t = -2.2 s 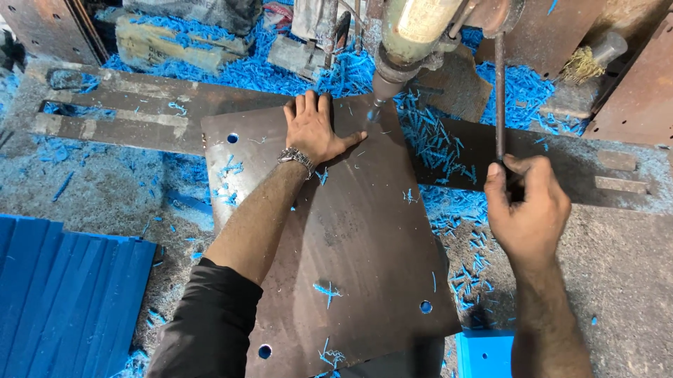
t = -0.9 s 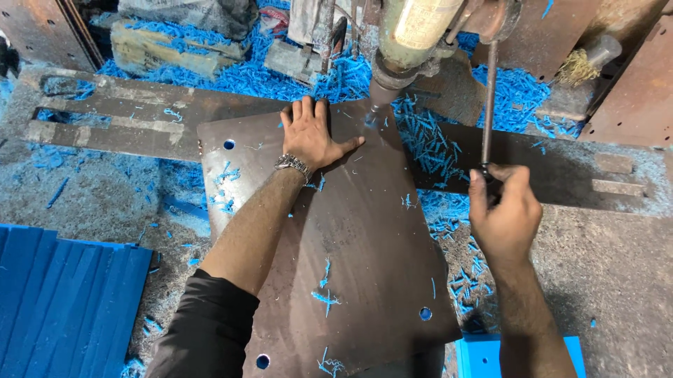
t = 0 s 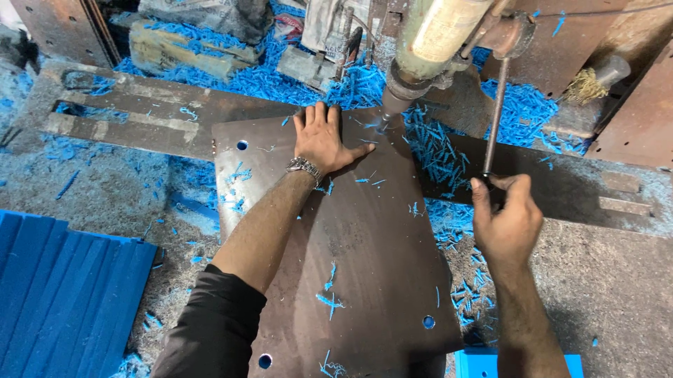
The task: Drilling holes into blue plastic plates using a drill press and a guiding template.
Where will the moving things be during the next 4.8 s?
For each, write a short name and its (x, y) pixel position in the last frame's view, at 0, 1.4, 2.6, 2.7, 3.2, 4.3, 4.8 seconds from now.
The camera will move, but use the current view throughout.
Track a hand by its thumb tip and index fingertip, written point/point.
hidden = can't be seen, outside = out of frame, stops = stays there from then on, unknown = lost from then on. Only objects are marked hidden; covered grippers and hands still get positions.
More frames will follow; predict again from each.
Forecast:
drill press feed lever with black knob: (495, 126) (491, 117) (482, 108) (482, 107) (479, 100) (477, 89) (476, 86)
right hand: (474, 181)/(496, 185) (464, 169)/(486, 164) (455, 155)/(474, 151) (454, 151)/(473, 147) (451, 141)/(470, 141) (449, 120)/(470, 114) (448, 111)/(474, 103)

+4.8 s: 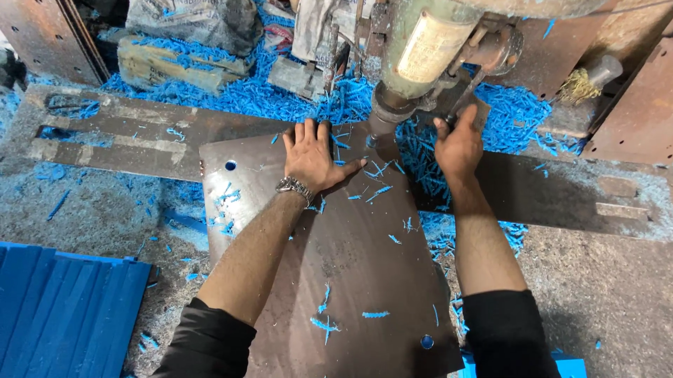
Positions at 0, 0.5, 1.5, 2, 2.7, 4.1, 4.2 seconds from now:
drill press feed lever with black knob: (465, 97) (465, 93) (458, 87) (463, 80) hidden hidden hidden
right hand: (438, 122)/(463, 113) (439, 112)/(462, 106) (447, 96)/(483, 78) (448, 95)/(480, 73) (464, 67)/(460, 74) (472, 48)/(458, 41) (460, 50)/(452, 45)

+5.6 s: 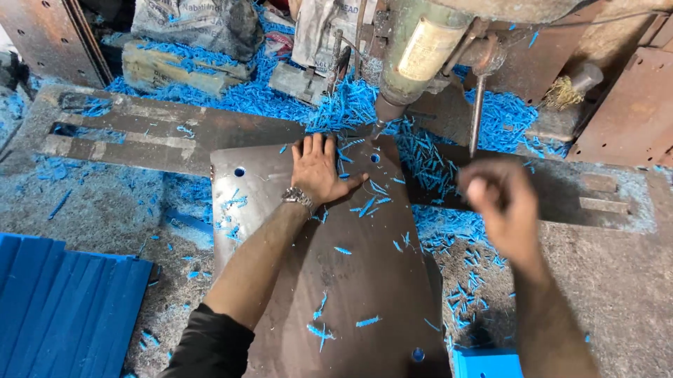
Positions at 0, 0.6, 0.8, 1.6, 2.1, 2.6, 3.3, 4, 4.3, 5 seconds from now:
brown metal template plate with corner holes: (321, 273) (318, 280) (323, 282) (310, 255) (323, 263) (341, 258) (338, 274) (346, 281) (351, 299) (350, 312)
left hand: (365, 176)/(328, 136) (477, 309)/(471, 282) outside (190, 349)/(155, 312) outside/(209, 353) (219, 257)/(209, 248) (234, 175)/(214, 169) (200, 331)/(176, 351) (200, 336)/(194, 335) (203, 310)/(194, 316)
right hand: (468, 189)/(474, 171) (456, 331)/(451, 327) (424, 368)/(440, 370) (397, 347)/(406, 343) (431, 349)/(437, 350) (463, 361)/(468, 368) (469, 347)/(462, 350) (470, 228)/(476, 227) (476, 285)/(482, 283) (511, 304)/(512, 296)

